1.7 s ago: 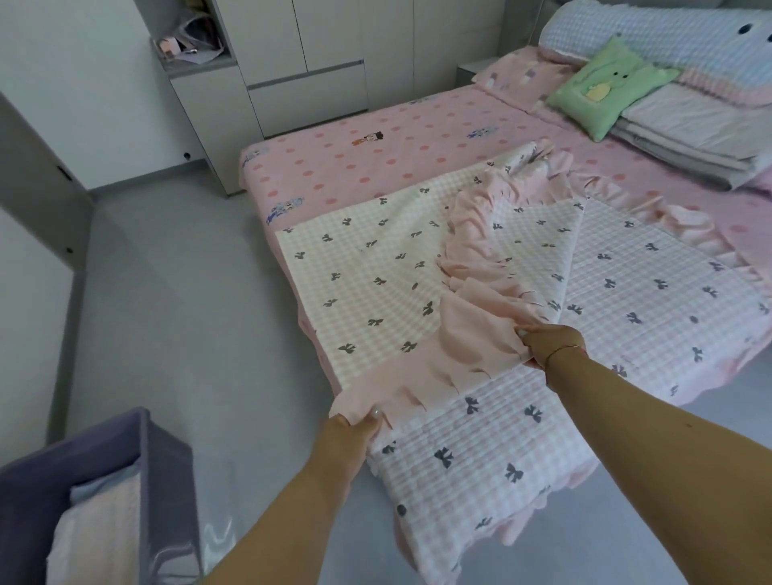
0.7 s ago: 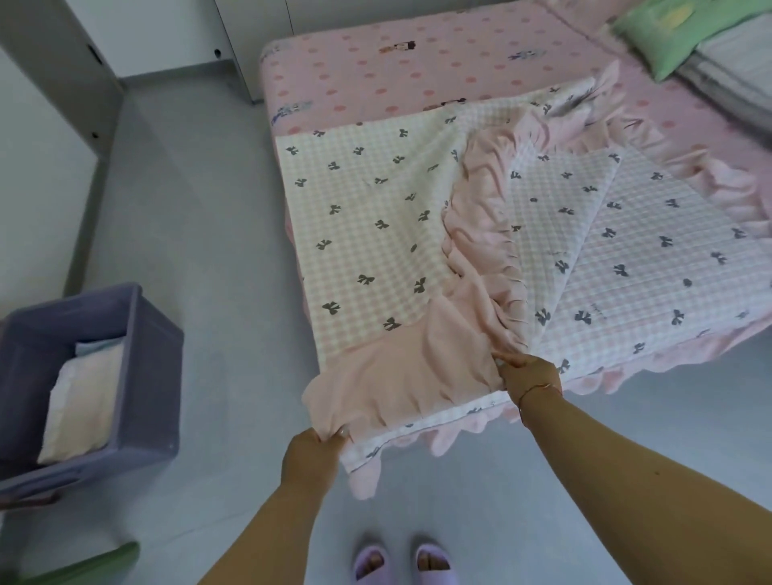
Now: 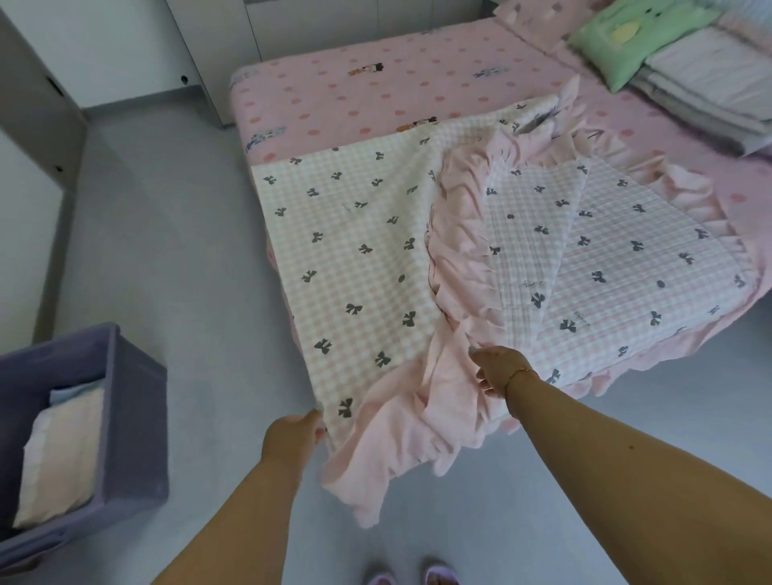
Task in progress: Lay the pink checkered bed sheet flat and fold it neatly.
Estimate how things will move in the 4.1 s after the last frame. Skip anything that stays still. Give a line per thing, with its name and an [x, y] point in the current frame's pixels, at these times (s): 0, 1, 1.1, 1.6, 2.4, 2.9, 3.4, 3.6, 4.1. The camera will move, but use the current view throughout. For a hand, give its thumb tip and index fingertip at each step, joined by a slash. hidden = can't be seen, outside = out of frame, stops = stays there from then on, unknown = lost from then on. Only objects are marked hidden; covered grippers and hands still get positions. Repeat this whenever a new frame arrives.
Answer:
pink checkered bed sheet with ruffles: [476, 265] [486, 254] [486, 254] [486, 254] [485, 233] [491, 239] [499, 230] stops
left hand: [322, 406]/[322, 432] [473, 261]/[478, 271] [497, 256]/[504, 264] [531, 216]/[532, 228] [503, 196]/[478, 203] [527, 215]/[520, 219] [565, 198]/[550, 210] [542, 181]/[534, 194] [565, 184]/[559, 188]
right hand: [470, 349]/[470, 359] [637, 242]/[623, 262] [661, 228]/[648, 249] [675, 199]/[666, 217] [580, 184]/[579, 190] [572, 191]/[572, 196] [577, 181]/[578, 188] [578, 182]/[579, 189] [585, 170]/[583, 179]

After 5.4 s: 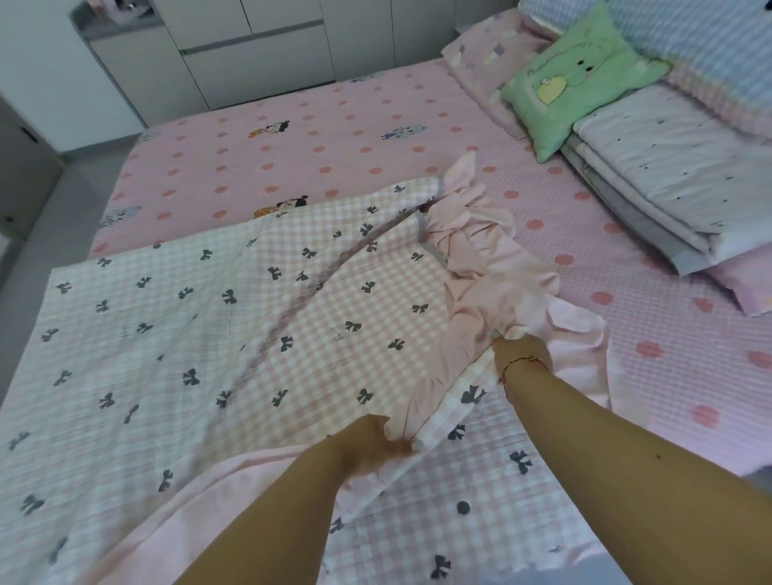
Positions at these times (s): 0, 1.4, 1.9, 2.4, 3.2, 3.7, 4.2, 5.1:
pink checkered bed sheet with ruffles: [320, 374] [335, 504] [328, 352] [328, 352] [328, 352] [328, 352] [42, 482] [39, 502]
left hand: [429, 440]/[408, 439] outside outside outside outside outside outside outside

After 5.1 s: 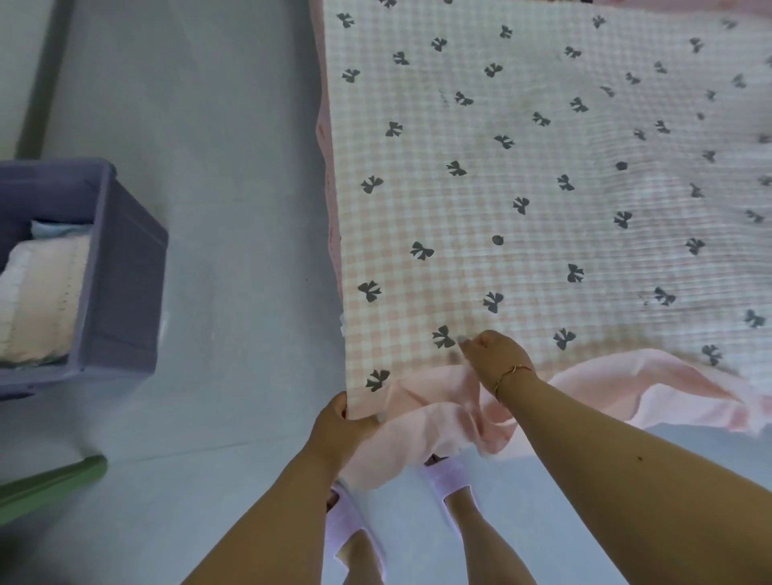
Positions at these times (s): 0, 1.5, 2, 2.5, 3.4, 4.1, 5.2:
pink checkered bed sheet with ruffles: [567, 211] [634, 230] [638, 227] [639, 152] [568, 59] [521, 68] [574, 79]
left hand: [384, 413]/[372, 397] [465, 427]/[469, 428] [447, 344]/[459, 319] [381, 165]/[395, 170] outside outside outside

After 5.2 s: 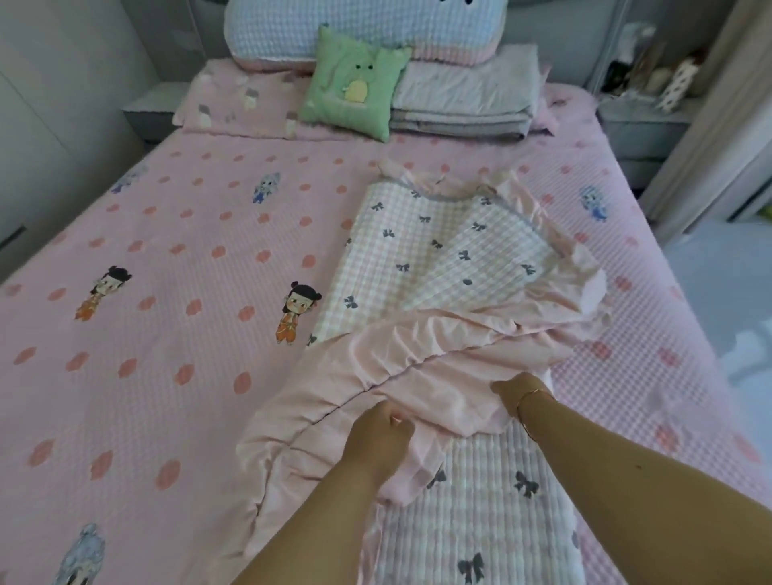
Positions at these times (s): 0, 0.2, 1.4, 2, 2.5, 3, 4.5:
pink checkered bed sheet with ruffles: [434, 368] [434, 368] [426, 310] [423, 311] [429, 308] [432, 300] [432, 286]
left hand: [405, 420]/[406, 428] [415, 396]/[416, 399] [412, 301]/[416, 290] [368, 284]/[363, 274] [413, 262]/[411, 246] [430, 285]/[429, 261] [420, 179]/[423, 172]
right hand: [491, 383]/[505, 388] [506, 370]/[518, 379] [445, 254]/[458, 256] [412, 249]/[416, 251] [444, 268]/[440, 287] [440, 255]/[444, 262] [448, 254]/[443, 260]

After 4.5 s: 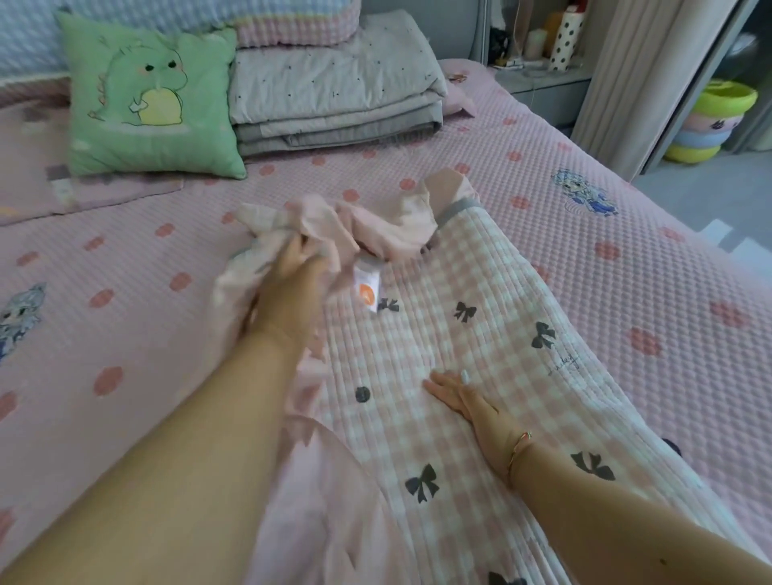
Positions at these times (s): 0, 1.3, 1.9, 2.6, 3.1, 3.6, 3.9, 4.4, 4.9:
pink checkered bed sheet with ruffles: [404, 404] [427, 542] [427, 542] [427, 542] [427, 542] outside outside outside outside
left hand: [324, 242]/[325, 223] outside unknown
right hand: [440, 379]/[425, 380] outside outside unknown

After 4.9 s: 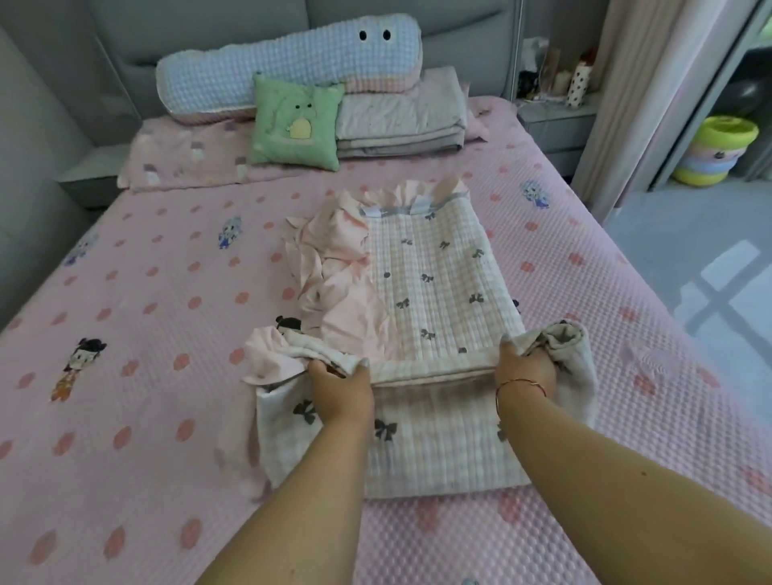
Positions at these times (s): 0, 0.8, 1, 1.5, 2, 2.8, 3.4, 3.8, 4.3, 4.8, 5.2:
pink checkered bed sheet with ruffles: [410, 344] [403, 312] [403, 312] [403, 312] [403, 312] [403, 312] [403, 312] [403, 312] [404, 307] [405, 319] [414, 357]
left hand: [359, 358]/[329, 357] [376, 294]/[367, 279] [387, 321]/[374, 302] [369, 317]/[360, 299] [396, 339]/[378, 320] [380, 326]/[363, 302] [394, 322]/[371, 304] [401, 371]/[398, 370] [378, 383]/[380, 390] [377, 396]/[367, 401] [385, 469]/[379, 477]
right hand: [511, 336]/[525, 348] [453, 293]/[450, 290] [434, 320]/[438, 306] [430, 323]/[435, 306] [427, 340]/[436, 324] [443, 318]/[462, 300] [434, 323]/[455, 304] [435, 375]/[453, 374] [462, 376]/[462, 384] [480, 387]/[488, 389] [514, 444]/[524, 442]

